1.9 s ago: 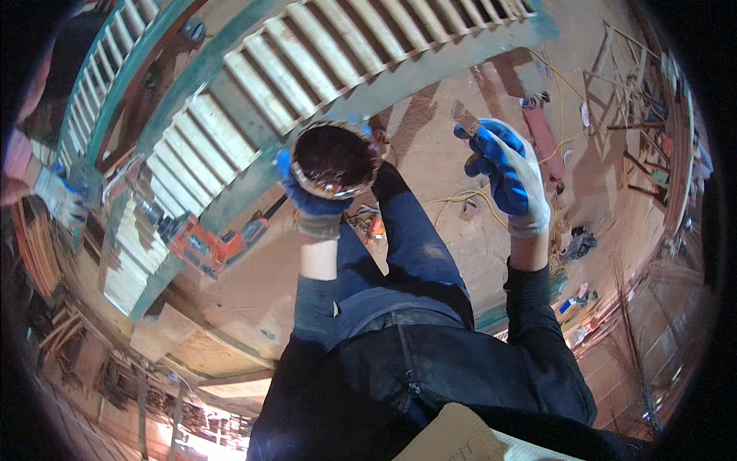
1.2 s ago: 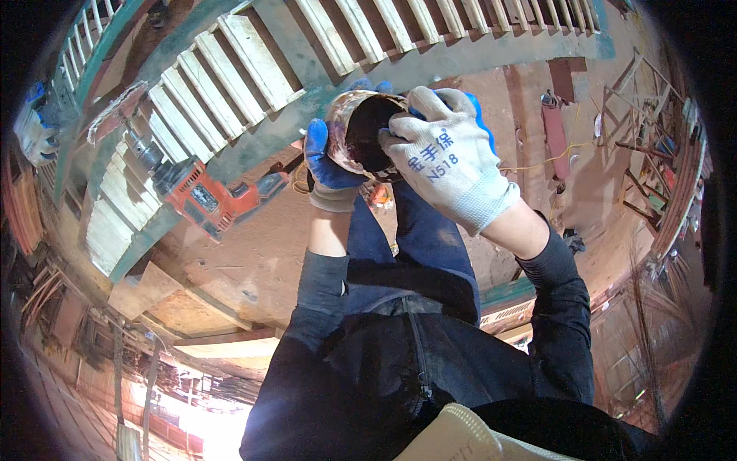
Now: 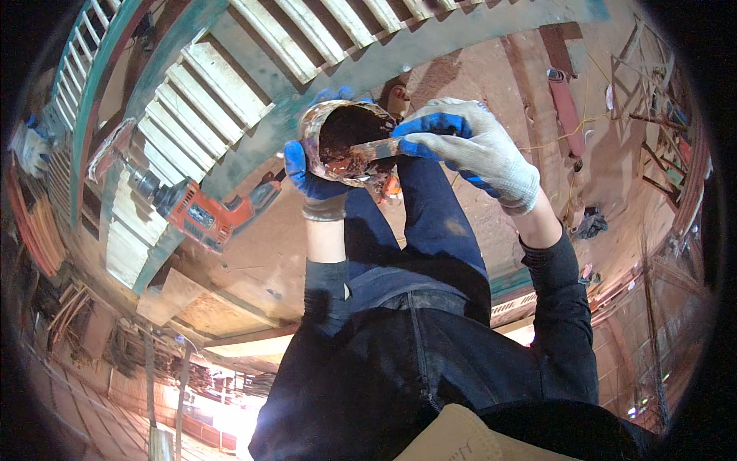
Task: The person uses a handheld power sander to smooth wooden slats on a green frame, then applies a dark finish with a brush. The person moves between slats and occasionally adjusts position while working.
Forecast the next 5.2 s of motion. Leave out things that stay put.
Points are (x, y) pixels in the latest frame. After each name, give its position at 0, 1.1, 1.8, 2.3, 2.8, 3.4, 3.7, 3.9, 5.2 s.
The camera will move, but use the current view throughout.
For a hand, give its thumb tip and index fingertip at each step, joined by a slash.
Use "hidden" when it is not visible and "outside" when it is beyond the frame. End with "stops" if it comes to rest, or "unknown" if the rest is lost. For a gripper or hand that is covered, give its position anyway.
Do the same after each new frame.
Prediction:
stained round container of dark paste: (348, 142) (237, 188) (240, 188) (239, 189) (238, 190) (237, 191) (236, 189) (237, 191) (214, 180)
small flat putty scraper: (377, 150) (295, 91) (291, 93) (293, 105) (303, 88) (311, 98) (317, 101) (313, 89) (232, 18)
left hand: (278, 147)/(326, 92) (209, 179)/(208, 149) (210, 179)/(211, 147) unknown
right hand: (407, 146)/(401, 132) (334, 110)/(306, 94) (332, 115)/(308, 98) (331, 124)/(307, 107) (341, 115)/(318, 97) (347, 125)/(320, 102) (354, 129)/(321, 102) (351, 122)/(319, 97) (273, 34)/(237, 20)

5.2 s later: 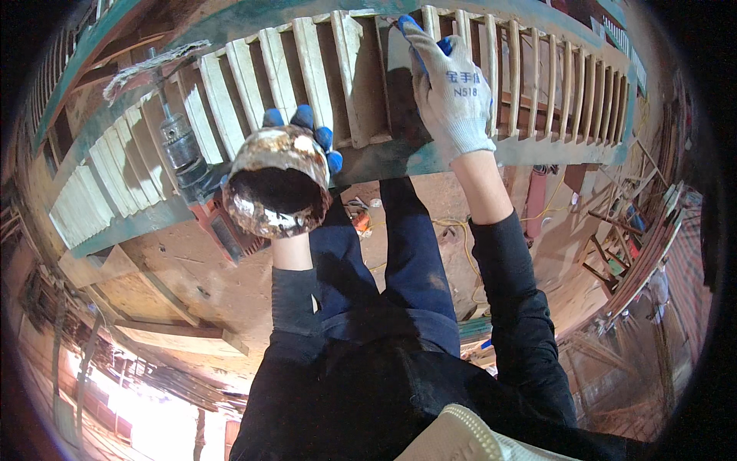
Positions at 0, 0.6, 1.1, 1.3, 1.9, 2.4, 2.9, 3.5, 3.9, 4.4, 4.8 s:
small flat putty scraper: (397, 23) (389, 14) (397, 33) (405, 16) (407, 14) (401, 19) (399, 18) (393, 18) (388, 18) (397, 20) (426, 73)
left hand: (245, 152)/(266, 114) (229, 175)/(287, 115) (229, 173)/(286, 112) (227, 173)/(287, 111) (246, 162)/(281, 111) (239, 168)/(283, 113) (226, 172)/(290, 109) (226, 170)/(289, 109) (224, 171)/(290, 109) (224, 172)/(292, 108) (231, 166)/(286, 109)
right hand: (420, 68)/(407, 31) (426, 58)/(405, 27) (427, 74)/(410, 41) (431, 64)/(419, 30) (425, 61)/(414, 27) (425, 49)/(413, 19) (428, 59)/(414, 28) (433, 49)/(419, 18) (421, 69)/(399, 34) (431, 60)/(409, 27) (445, 55)/(440, 26)

